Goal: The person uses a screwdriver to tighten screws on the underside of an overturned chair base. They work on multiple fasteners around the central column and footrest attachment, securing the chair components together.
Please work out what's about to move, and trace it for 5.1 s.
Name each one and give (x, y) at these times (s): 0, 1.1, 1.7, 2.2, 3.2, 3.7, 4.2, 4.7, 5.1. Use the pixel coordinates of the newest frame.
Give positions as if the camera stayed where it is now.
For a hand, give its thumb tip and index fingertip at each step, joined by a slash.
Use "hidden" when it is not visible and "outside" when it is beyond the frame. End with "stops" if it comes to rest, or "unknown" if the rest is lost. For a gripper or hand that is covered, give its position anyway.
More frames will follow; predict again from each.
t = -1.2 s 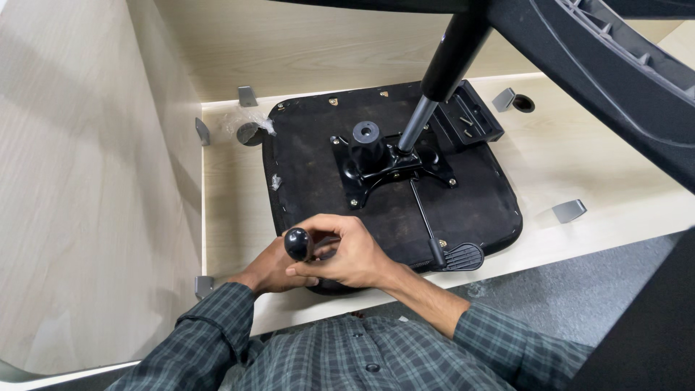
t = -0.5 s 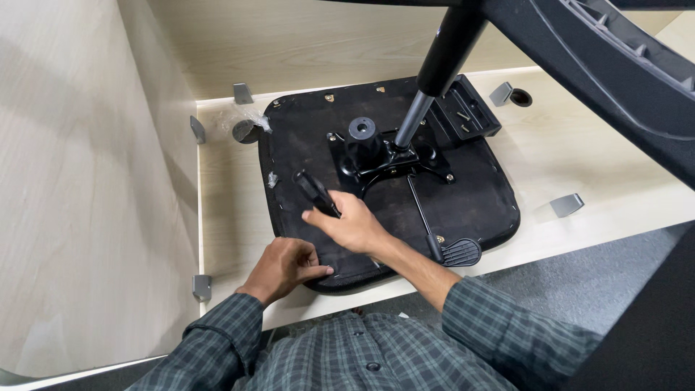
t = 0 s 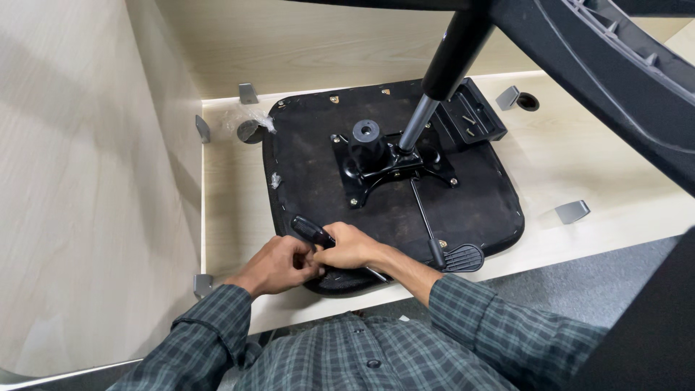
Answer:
black-handled screwdriver: (328, 242) (329, 245) (329, 242) (340, 225) (350, 213) (380, 170) (381, 156) (373, 152) (364, 149)
small dark screw: hidden hidden hidden (313, 238) (318, 223) (316, 211) hidden hidden hidden
left hand: (316, 271)/(307, 274) (313, 280)/(307, 277) (317, 269)/(301, 274) (308, 228)/(308, 238) (315, 232)/(323, 219) (317, 214)/(315, 208) (354, 205)/(350, 195) stops
right hand: (321, 259)/(326, 256) (321, 259)/(324, 259) (321, 259)/(322, 259) (322, 236)/(329, 234) (326, 218)/(338, 218) (366, 153)/(361, 175) (360, 152)/(366, 159) (353, 156)/(365, 158) (352, 164)/(362, 158)

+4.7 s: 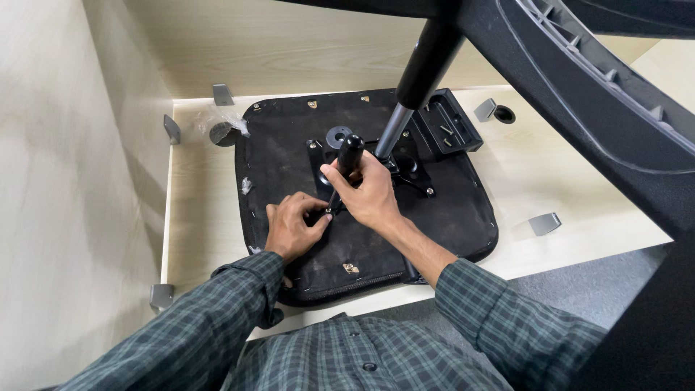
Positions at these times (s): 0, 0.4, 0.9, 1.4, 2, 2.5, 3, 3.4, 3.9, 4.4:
black-handled screwdriver: (345, 166) (337, 163) (342, 166) (330, 160) (334, 161) (345, 146) (338, 206) (347, 203) stops
right hand: (325, 170)/(337, 172) (323, 178)/(335, 172) (326, 181)/(336, 162) (320, 174)/(330, 161) (323, 171)/(324, 157) (334, 159)/(335, 150) (316, 211)/(319, 212) (327, 206)/(330, 206) (329, 212)/(330, 207) (328, 214)/(330, 206)

